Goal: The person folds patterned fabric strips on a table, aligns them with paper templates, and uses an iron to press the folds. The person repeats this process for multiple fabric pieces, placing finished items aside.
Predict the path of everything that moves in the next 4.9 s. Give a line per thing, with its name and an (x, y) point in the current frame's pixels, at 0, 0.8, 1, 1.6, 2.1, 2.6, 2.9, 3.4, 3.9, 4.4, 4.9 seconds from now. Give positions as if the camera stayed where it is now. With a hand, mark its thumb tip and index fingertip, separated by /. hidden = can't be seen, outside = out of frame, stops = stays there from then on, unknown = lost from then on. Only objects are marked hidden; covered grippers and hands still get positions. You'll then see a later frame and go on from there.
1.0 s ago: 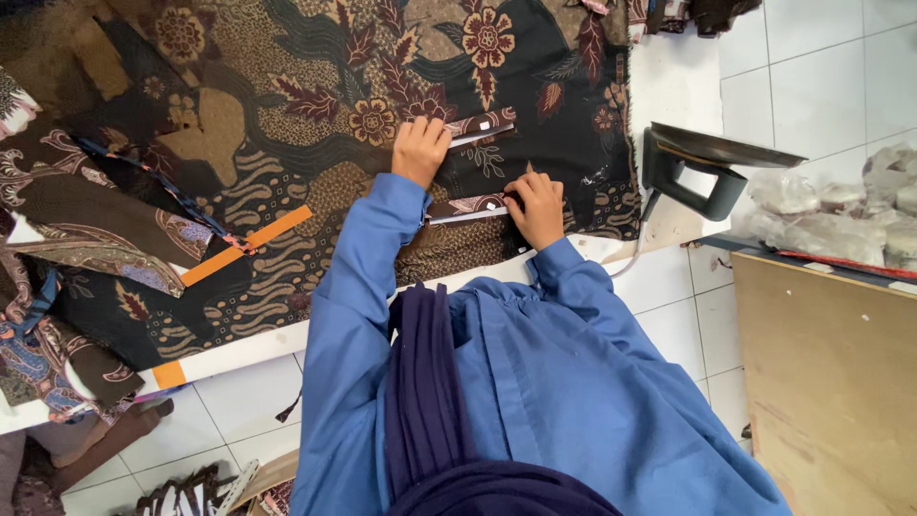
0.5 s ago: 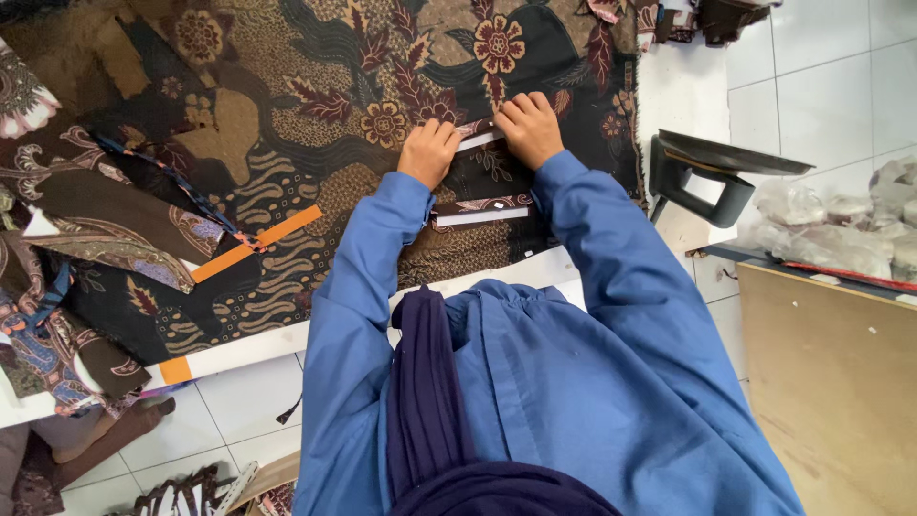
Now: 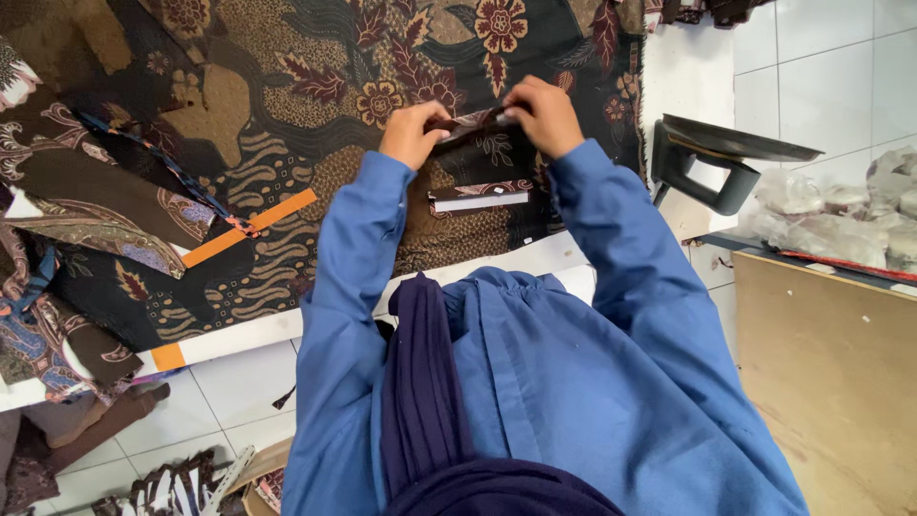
folded batik strip with white template: (470, 125) (494, 194) (508, 195) (280, 215) (141, 199) (214, 173) (292, 147) (264, 126) hidden hidden hidden
folded batik strip with white template: (480, 196) (493, 203) (503, 203) (268, 227) (123, 214) (196, 185) (276, 160) hidden hidden hidden hidden
small brown and purple paisley fabric piece: (107, 205) (107, 205) (107, 205) (107, 205) (65, 206) (262, 161) (279, 150) (252, 158) (249, 148) (141, 244) (141, 343)
large folded brown batik fabric bundle: (14, 79) (14, 79) (14, 79) (14, 79) (14, 79) (14, 79) (14, 79) (14, 79) (14, 79) (14, 79) (31, 97)
left hand: (445, 132)/(443, 117) (470, 196)/(467, 184) (485, 190)/(485, 178) (305, 237)/(304, 232) (137, 211)/(143, 199) (212, 173)/(220, 162) (293, 151)/(286, 140) (303, 169)/(260, 141) (298, 147)/(291, 137) (157, 234)/(151, 224) (156, 344)/(151, 332)
right hand: (509, 111)/(508, 103) (520, 192)/(531, 183) (530, 191)/(535, 181) (288, 171)/(268, 136) (123, 192)/(99, 166) (306, 137)/(303, 100) (318, 138)/(326, 112) (293, 161)/(295, 135) (288, 161)/(302, 131) (112, 176)/(73, 149) (107, 161)/(45, 150)

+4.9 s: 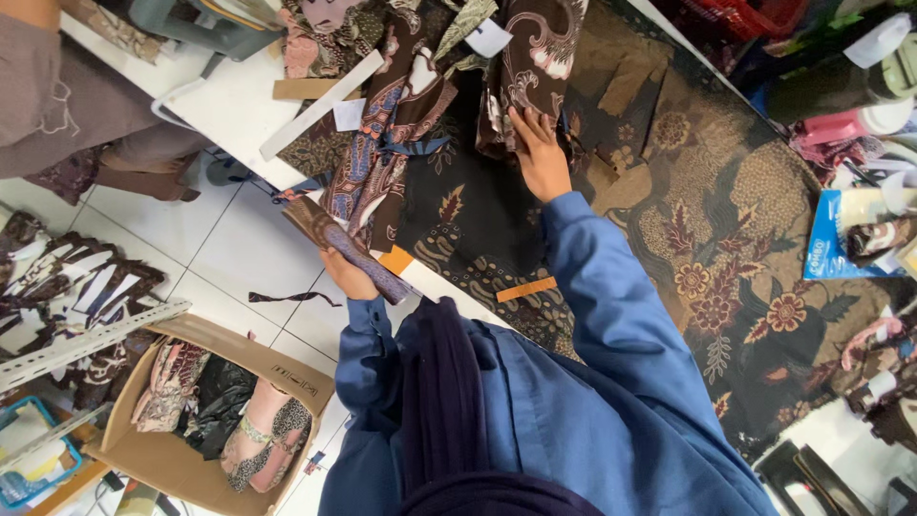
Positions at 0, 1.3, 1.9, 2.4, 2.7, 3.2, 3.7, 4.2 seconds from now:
small brown and purple paisley fabric piece: (344, 249) (504, 55) hidden hidden hidden hidden hidden hidden
large folded brown batik fabric bundle: (530, 75) (550, 75) (530, 106) (553, 102) (542, 106) (526, 101) (543, 92) (544, 104)
dark blue and pink fabric tie: (569, 140) hidden (575, 159) (667, 70) (607, 15) hidden hidden hidden
small white paper label: (487, 37) (487, 37) (479, 61) (580, 57) (566, 90) outside stops
left hand: (330, 250)/(331, 234) (522, 113)/(517, 110) (459, 69)/(453, 81) (523, 134)/(534, 122) (523, 156)/(540, 149) (521, 145)/(494, 111) (548, 139)/(541, 96) (559, 129)/(543, 109)
right hand: (521, 157)/(514, 115) (533, 153)/(544, 121) (567, 180)/(577, 177) (575, 102)/(569, 92) (532, 76)/(520, 71) (556, 69)/(549, 65) (559, 169)/(573, 140) (546, 171)/(580, 143)

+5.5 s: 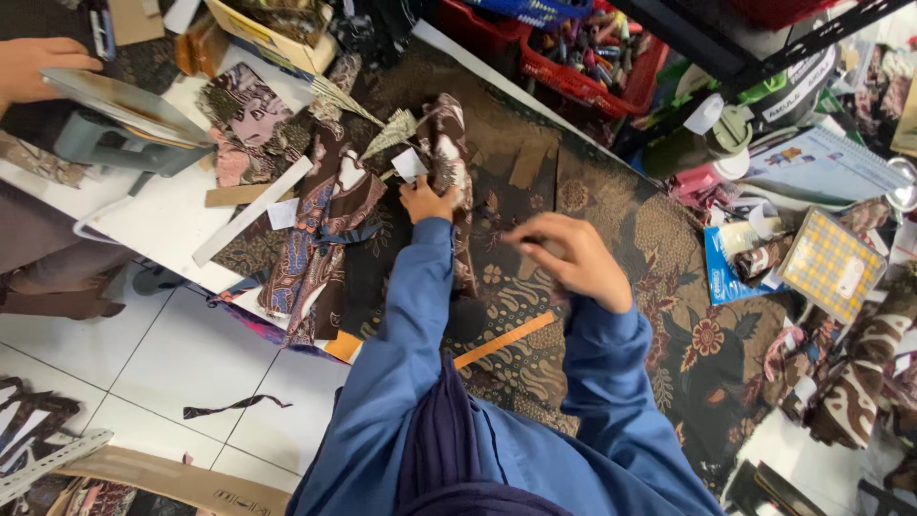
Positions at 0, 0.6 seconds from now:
large folded brown batik fabric bundle: (450, 186) (501, 218)
dark blue and pink fabric tie: (504, 236) (502, 212)
small white paper label: (410, 165) (461, 236)
left hand: (452, 187)/(423, 177) (500, 217)/(487, 193)
right hand: (527, 250)/(514, 238) (496, 252)/(507, 243)

